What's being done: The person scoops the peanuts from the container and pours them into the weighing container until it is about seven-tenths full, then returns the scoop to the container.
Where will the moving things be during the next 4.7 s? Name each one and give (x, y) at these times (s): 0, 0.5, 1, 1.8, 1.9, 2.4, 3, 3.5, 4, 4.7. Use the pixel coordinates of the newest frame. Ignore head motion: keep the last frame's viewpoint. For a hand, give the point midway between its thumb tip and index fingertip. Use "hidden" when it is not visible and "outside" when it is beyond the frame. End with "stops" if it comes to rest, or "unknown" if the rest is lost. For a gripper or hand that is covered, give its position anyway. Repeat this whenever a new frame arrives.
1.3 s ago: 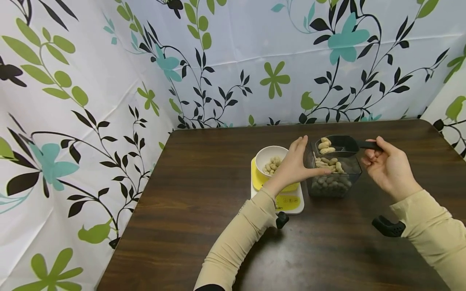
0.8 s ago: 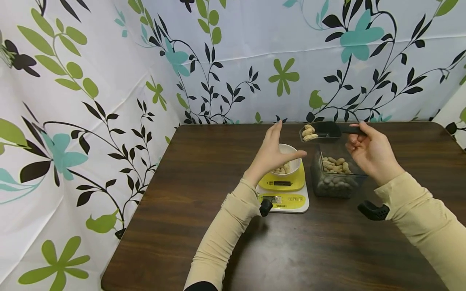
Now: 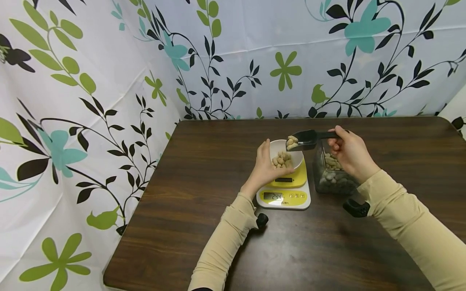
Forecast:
black plastic scoop: (311, 138) (306, 143) (307, 142) (358, 136) (363, 140) (362, 154) (359, 156) (356, 161) (354, 157) (351, 164)
left hand: (277, 153) (276, 153) (276, 152) (312, 143) (321, 147) (328, 153) unknown
right hand: (327, 128) (319, 129) (323, 127) (377, 111) (372, 117) (352, 131) (352, 141) (360, 145) (365, 144) (357, 152)

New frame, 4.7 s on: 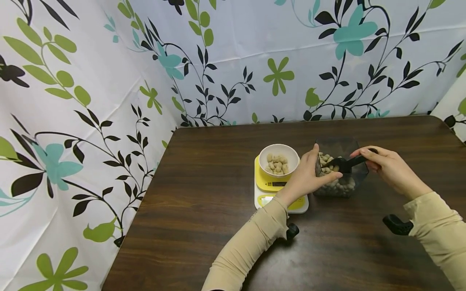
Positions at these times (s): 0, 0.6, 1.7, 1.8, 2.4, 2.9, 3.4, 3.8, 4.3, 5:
black plastic scoop: (345, 165) (345, 163) (348, 161) (349, 160) (354, 160) (356, 150) (333, 132) (306, 137) (304, 143) (302, 147)
scoopful of peanuts: hidden hidden (330, 163) (332, 162) (335, 160) (337, 150) (313, 133) (289, 139) (289, 146) (289, 157)
left hand: (322, 156) (322, 157) (323, 156) (323, 156) (321, 157) (318, 152) (291, 138) (271, 147) (272, 157) (272, 158)
right hand: (350, 153) (358, 152) (365, 150) (366, 150) (373, 151) (378, 141) (351, 122) (324, 126) (319, 130) (313, 130)

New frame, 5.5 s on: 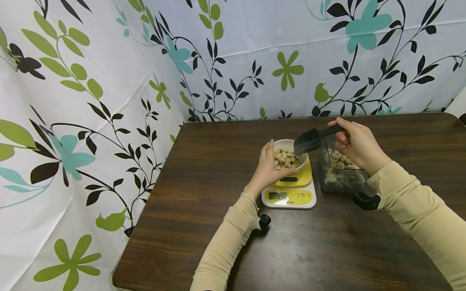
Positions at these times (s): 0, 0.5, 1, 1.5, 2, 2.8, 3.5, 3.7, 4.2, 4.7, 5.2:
black plastic scoop: (312, 139) (312, 139) (338, 130) (363, 138) (359, 151) (358, 153) (353, 157) (354, 156) (358, 154) (366, 151) (368, 148)
scoopful of peanuts: hidden hidden hidden hidden hidden hidden hidden hidden (339, 158) (344, 155) (347, 151)
right hand: (328, 121) (328, 121) (358, 110) (380, 119) (358, 144) (364, 137) (364, 143) (368, 140) (381, 140) (391, 140) (395, 138)

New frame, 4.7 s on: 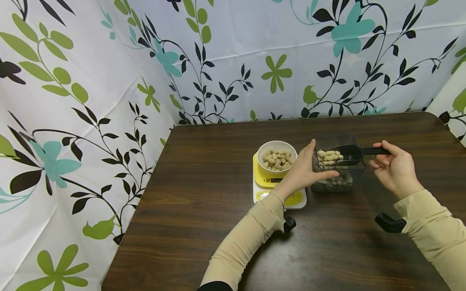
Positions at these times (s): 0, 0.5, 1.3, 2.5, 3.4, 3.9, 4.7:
black plastic scoop: (350, 154) (353, 151) (351, 138) (306, 138) (299, 144) (299, 143) (302, 137)
scoopful of peanuts: (330, 157) (333, 153) (330, 140) (289, 141) (286, 150) (283, 152) hidden
right hand: (374, 143) (377, 141) (375, 127) (325, 126) (312, 129) (314, 128) (318, 125)

